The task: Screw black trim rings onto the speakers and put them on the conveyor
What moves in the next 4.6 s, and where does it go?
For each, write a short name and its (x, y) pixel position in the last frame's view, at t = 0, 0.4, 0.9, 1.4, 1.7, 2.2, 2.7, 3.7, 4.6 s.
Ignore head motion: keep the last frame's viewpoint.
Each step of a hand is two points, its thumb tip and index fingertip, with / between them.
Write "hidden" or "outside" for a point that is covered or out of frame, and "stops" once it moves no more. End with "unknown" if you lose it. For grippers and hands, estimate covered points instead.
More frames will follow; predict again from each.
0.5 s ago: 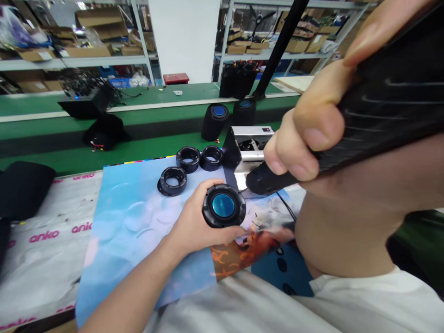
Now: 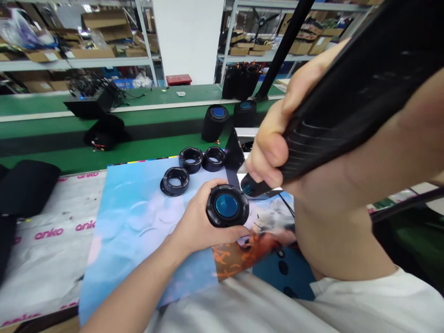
black corded electric screwdriver: hidden hidden (334, 138) (358, 147) (360, 150) (345, 149) (415, 135) (326, 153) (280, 147)
left hand: (252, 232)/(228, 184) (249, 233)/(227, 185) (248, 232)/(224, 184) (247, 232)/(225, 185) (250, 233)/(225, 185) (251, 234)/(226, 186) (250, 238)/(226, 187) (247, 240)/(226, 188) (247, 230)/(225, 181)

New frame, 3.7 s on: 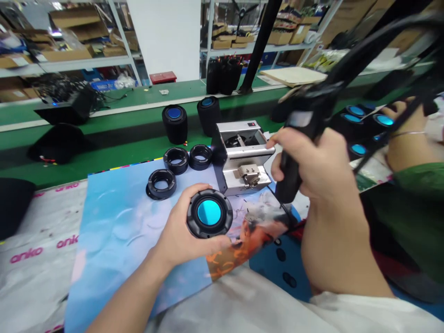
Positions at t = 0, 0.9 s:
black corded electric screwdriver: (298, 143) (260, 140)
left hand: (231, 239)/(208, 188) (230, 230)/(206, 181)
right hand: (275, 120)/(281, 137) (246, 155)/(254, 150)

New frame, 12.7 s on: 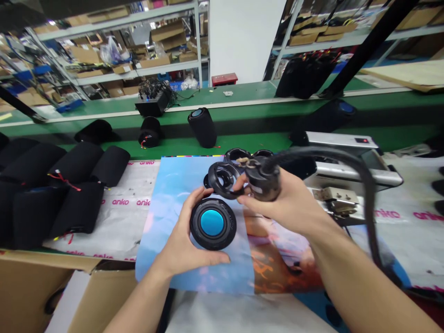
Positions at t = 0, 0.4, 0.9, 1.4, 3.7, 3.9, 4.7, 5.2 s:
black corded electric screwdriver: (262, 180) (277, 206) (274, 217) (260, 206) hidden hidden hidden (284, 215)
black cylindrical speaker with blue end: (212, 224) (216, 218) (216, 216) (218, 214) hidden hidden (238, 210) (240, 209)
black plastic trim ring: (226, 179) (220, 215) (219, 214) (220, 213) hidden hidden hidden (239, 209)
left hand: (230, 263)/(201, 188) (236, 256)/(217, 191) (238, 256)/(207, 183) (241, 252)/(207, 181) unknown
right hand: (234, 193)/(236, 183) (244, 216)/(244, 204) (236, 240)/(234, 192) (235, 229)/(222, 188) unknown

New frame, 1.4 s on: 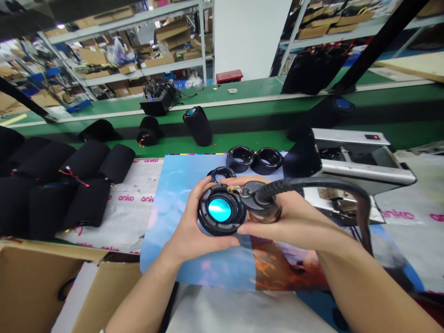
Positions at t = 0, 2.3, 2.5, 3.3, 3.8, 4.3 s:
black corded electric screwdriver: (261, 203) hidden hidden hidden (285, 212) (273, 222)
black cylindrical speaker with blue end: (220, 211) hidden hidden (240, 206) stops
black plastic trim ring: (221, 209) hidden hidden hidden (241, 205) (239, 207)

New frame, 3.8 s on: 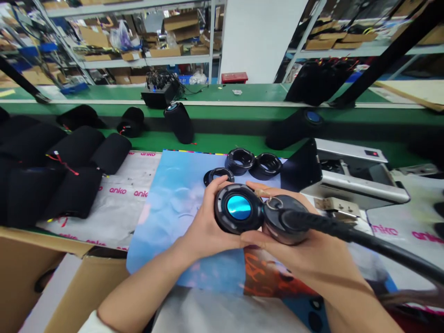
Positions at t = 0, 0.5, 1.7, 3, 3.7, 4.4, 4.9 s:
black corded electric screwdriver: (284, 220) (271, 229) outside outside outside hidden hidden
black cylindrical speaker with blue end: (238, 209) (237, 210) (306, 224) stops
black plastic trim ring: (239, 209) (237, 210) (306, 224) stops
left hand: (263, 249)/(226, 178) (261, 249)/(228, 180) (331, 263)/(303, 199) (332, 257)/(309, 199) (324, 252)/(302, 196) (326, 256)/(302, 197) (331, 256)/(301, 195)
right hand: (241, 225)/(249, 195) (239, 227)/(249, 202) outside unknown

